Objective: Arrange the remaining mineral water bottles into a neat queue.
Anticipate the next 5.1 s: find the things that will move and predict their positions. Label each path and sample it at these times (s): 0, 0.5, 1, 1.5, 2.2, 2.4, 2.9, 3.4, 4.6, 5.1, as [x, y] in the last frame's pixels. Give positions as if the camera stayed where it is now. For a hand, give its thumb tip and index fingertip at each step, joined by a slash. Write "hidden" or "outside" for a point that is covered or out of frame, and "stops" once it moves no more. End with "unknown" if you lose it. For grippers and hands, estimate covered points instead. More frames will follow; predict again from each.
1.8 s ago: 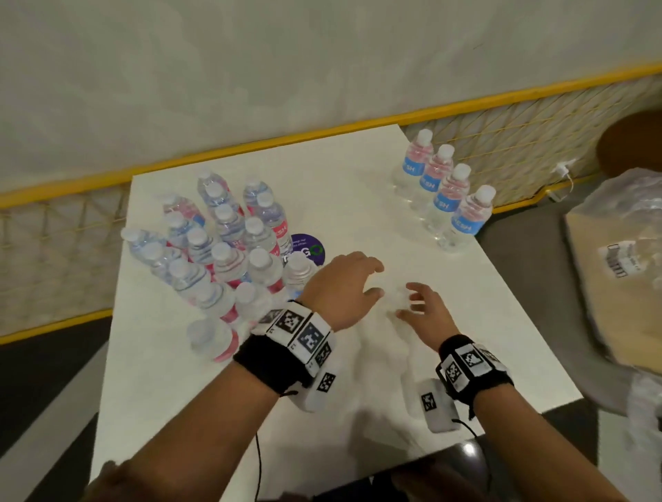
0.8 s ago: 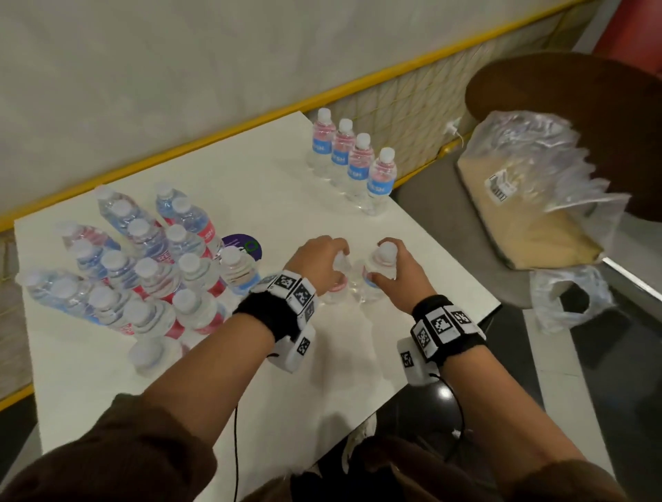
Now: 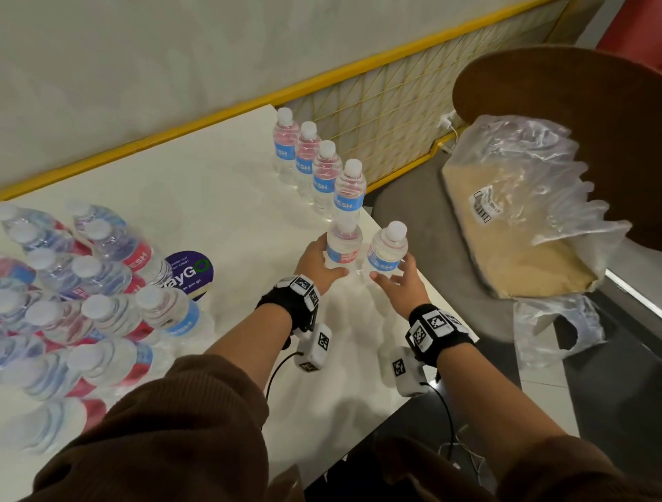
clear water bottle with blue and pink label: [386, 254] [386, 247] [396, 241] [395, 242] [389, 244] [389, 242] [388, 242] [373, 249] stops
clear water bottle with blue and pink label: [343, 244] [352, 236] [371, 221] [370, 219] [366, 221] [366, 220] [365, 219] [357, 222] stops
clear water bottle with blue and pink label: [173, 312] [173, 312] [173, 312] [173, 312] [173, 312] [173, 312] [173, 312] [173, 312] [255, 306] [294, 285]
clear water bottle with blue and pink label: [122, 318] [122, 318] [122, 318] [122, 318] [122, 318] [122, 318] [122, 318] [122, 318] [197, 309] [252, 279]
left hand: [347, 272]/[329, 241] [356, 268]/[339, 241] [370, 250]/[348, 236] [375, 241]/[353, 232] [364, 252]/[345, 233] [364, 251]/[344, 233] [362, 250]/[341, 236] [321, 287]/[313, 273] [188, 292]/[195, 272] [264, 265]/[245, 244]
right hand: [371, 273]/[398, 250] [373, 268]/[387, 251] [380, 260]/[402, 249] [379, 265]/[402, 252] [379, 270]/[396, 252] [378, 267]/[398, 250] [376, 267]/[399, 249] [374, 303]/[383, 294] [252, 302]/[249, 273] [293, 273]/[293, 243]

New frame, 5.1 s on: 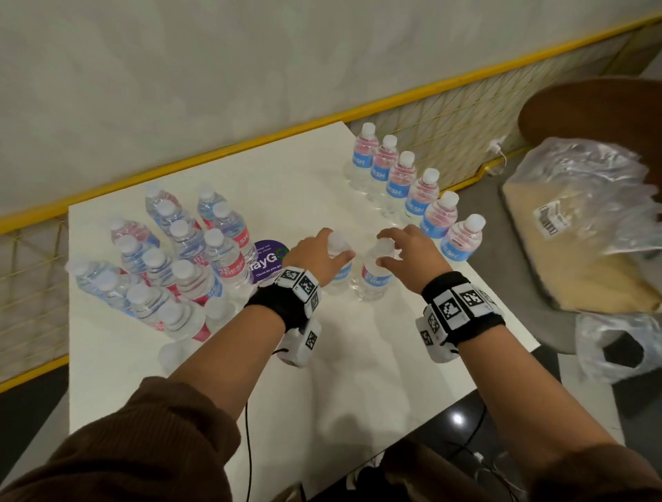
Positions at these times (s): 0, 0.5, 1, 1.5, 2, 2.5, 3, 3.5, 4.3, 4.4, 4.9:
clear water bottle with blue and pink label: [375, 271] [357, 208] [339, 166] [341, 165] stops
clear water bottle with blue and pink label: [337, 264] [336, 256] [336, 247] [335, 247] [336, 247] [335, 247] [335, 244] [337, 246] [364, 180] stops
clear water bottle with blue and pink label: [221, 316] [221, 316] [221, 316] [221, 316] [221, 316] [221, 316] [221, 316] [244, 322] [282, 294] [293, 282] [298, 277]
left hand: [354, 250]/[334, 233] [345, 249]/[339, 233] [345, 246]/[340, 229] [345, 244]/[341, 229] [344, 245]/[341, 230] [345, 245]/[341, 230] [345, 239]/[332, 225] [265, 296]/[265, 276] [284, 270]/[290, 264] [293, 261]/[303, 258] [298, 253]/[309, 250]
right hand: [379, 259]/[378, 235] [351, 189]/[364, 183] [343, 146]/[343, 138] [346, 144]/[350, 135] [342, 142]/[352, 134] [348, 147]/[355, 135] [312, 218]/[322, 216] [342, 224]/[350, 222] [365, 163]/[373, 151] [365, 163]/[373, 149] [370, 163]/[367, 148]

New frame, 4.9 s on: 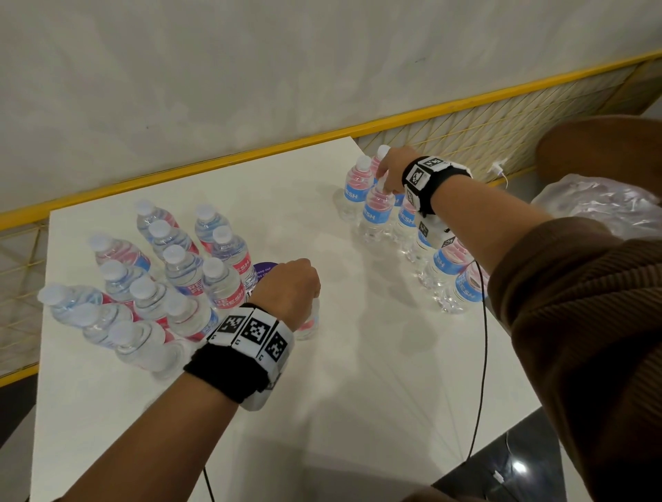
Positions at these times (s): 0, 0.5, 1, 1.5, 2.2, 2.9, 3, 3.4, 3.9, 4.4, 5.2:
clear water bottle with blue and pink label: [305, 316] [302, 314] [329, 300] [403, 240] [402, 239] [400, 232] [401, 232] [400, 232] [399, 231] [404, 228] [404, 228]
clear water bottle with blue and pink label: hidden hidden hidden hidden [191, 368] [280, 347] [280, 344] [280, 343] [280, 344] [287, 338] [335, 333]
left hand: [307, 291]/[318, 286] [304, 303]/[305, 268] [235, 374]/[238, 336] [221, 374]/[232, 334] [182, 355]/[179, 332] [275, 324]/[284, 308] [275, 322]/[284, 305] [275, 323]/[284, 306] [275, 323]/[284, 306] [286, 326]/[289, 310] [186, 442]/[204, 380]
right hand: [386, 191]/[382, 174] [320, 277]/[309, 250] [336, 284]/[329, 272] [415, 226]/[405, 209] [398, 212]/[422, 213] [410, 208]/[408, 200] [414, 205]/[408, 199] [415, 202]/[402, 197] [413, 207]/[405, 196] [348, 251]/[341, 226] [336, 315]/[328, 305]

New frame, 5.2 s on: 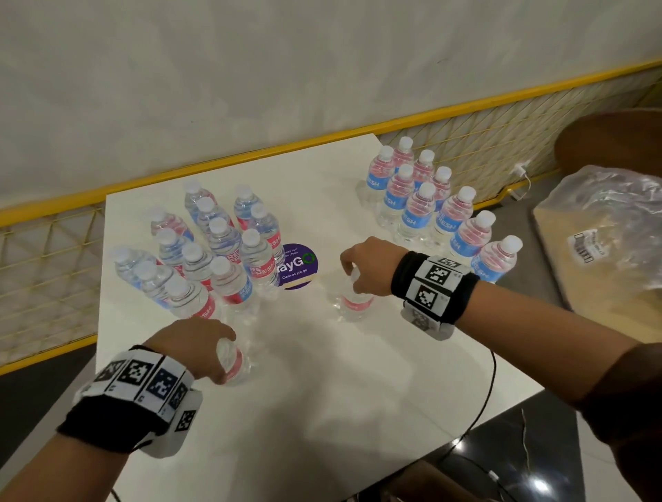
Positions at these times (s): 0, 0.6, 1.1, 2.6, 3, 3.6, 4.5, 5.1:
clear water bottle with blue and pink label: [357, 295] [429, 261] [444, 269] [432, 242] [432, 239] [435, 233] [450, 214] [441, 233]
clear water bottle with blue and pink label: [228, 360] [371, 275] [392, 261] [396, 258] [395, 259] [396, 258] [403, 264] [459, 267]
left hand: [227, 378]/[241, 333] [377, 286]/[377, 256] [408, 257]/[388, 243] [401, 255]/[392, 241] [400, 255]/[391, 241] [400, 255]/[391, 239] [405, 263]/[393, 240] [442, 223]/[452, 206]
right hand: [358, 280]/[351, 272] [444, 247]/[430, 237] [438, 247]/[445, 233] [443, 222]/[435, 208] [441, 222]/[433, 208] [446, 218]/[438, 206] [400, 243]/[405, 233] [460, 254]/[452, 242]

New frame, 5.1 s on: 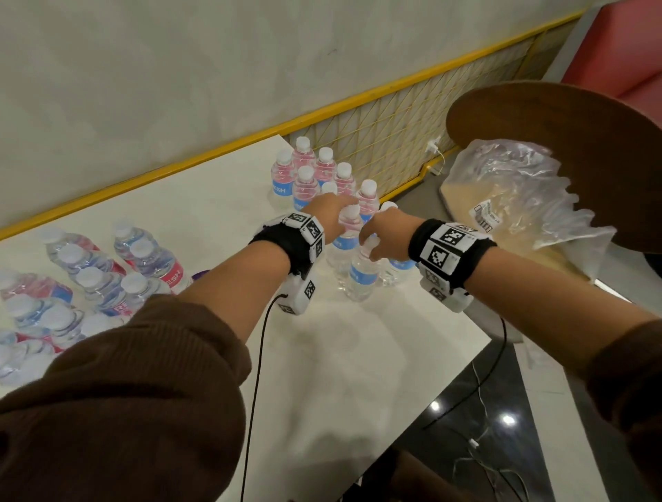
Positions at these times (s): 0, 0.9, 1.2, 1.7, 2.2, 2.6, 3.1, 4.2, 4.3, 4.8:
clear water bottle with blue and pink label: [363, 269] [366, 256] [363, 254] stops
clear water bottle with blue and pink label: [145, 291] [145, 291] [145, 291] [145, 291] [145, 291] [119, 337] [165, 341] [386, 299] [390, 295] [388, 291]
clear water bottle with blue and pink label: [123, 340] [123, 340] [123, 340] [123, 340] [123, 340] [123, 340] hidden [161, 336] [191, 321] [272, 299]
left hand: [346, 223]/[355, 203] [353, 216]/[358, 201] [345, 212]/[350, 206] [320, 216]/[324, 195] [196, 280]/[191, 265] [135, 309]/[145, 281] [209, 293]/[203, 283] [157, 318]/[170, 305] [191, 304]/[202, 299] [277, 281]/[277, 271]
right hand: [369, 252]/[361, 240] [369, 232]/[367, 221] [367, 229]/[370, 223] [365, 247]/[361, 221] [328, 238]/[328, 215] [229, 300]/[235, 279] [244, 312]/[252, 284] [394, 285]/[394, 266] [398, 280]/[399, 262] [386, 263]/[406, 259]

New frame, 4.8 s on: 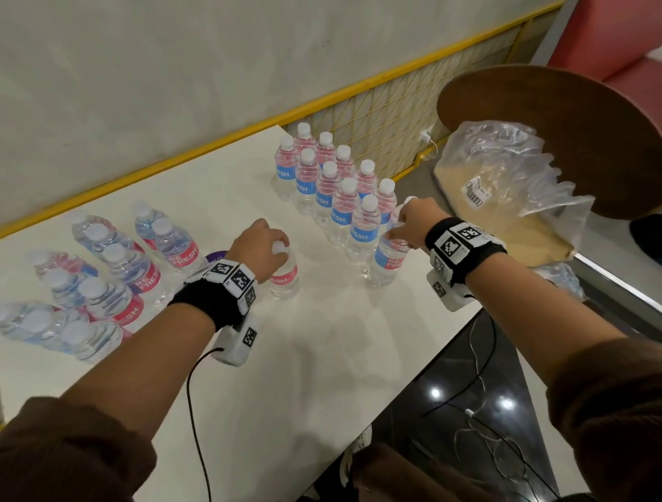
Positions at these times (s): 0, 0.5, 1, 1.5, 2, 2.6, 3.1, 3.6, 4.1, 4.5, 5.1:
clear water bottle with blue and pink label: [389, 255] [387, 252] [385, 247] [386, 234] [388, 221] hidden hidden hidden hidden hidden hidden
clear water bottle with blue and pink label: [282, 270] [282, 272] [281, 271] [279, 270] [273, 253] [258, 179] [265, 175] [264, 177] [260, 168] stops
clear water bottle with blue and pink label: [179, 247] [179, 247] [179, 247] [179, 247] [180, 251] [181, 252] [216, 247] [217, 245] [225, 244] [254, 228] [287, 193]
left hand: [288, 252]/[287, 244] [285, 253]/[285, 244] [286, 252]/[286, 244] [287, 261]/[270, 240] [173, 235]/[164, 222] [169, 231]/[168, 227] [207, 227]/[213, 222] [208, 225]/[213, 218] [223, 226]/[220, 218] [187, 267]/[183, 249] [134, 301]/[139, 279]
right hand: [386, 231]/[404, 228] [394, 236]/[396, 220] [393, 227]/[392, 214] [324, 239]/[317, 210] [267, 231]/[264, 223] [258, 157]/[250, 159] [274, 158]/[262, 152] [266, 160]/[260, 149] [244, 220]/[231, 200] [250, 212]/[254, 199] [291, 170]/[280, 170]

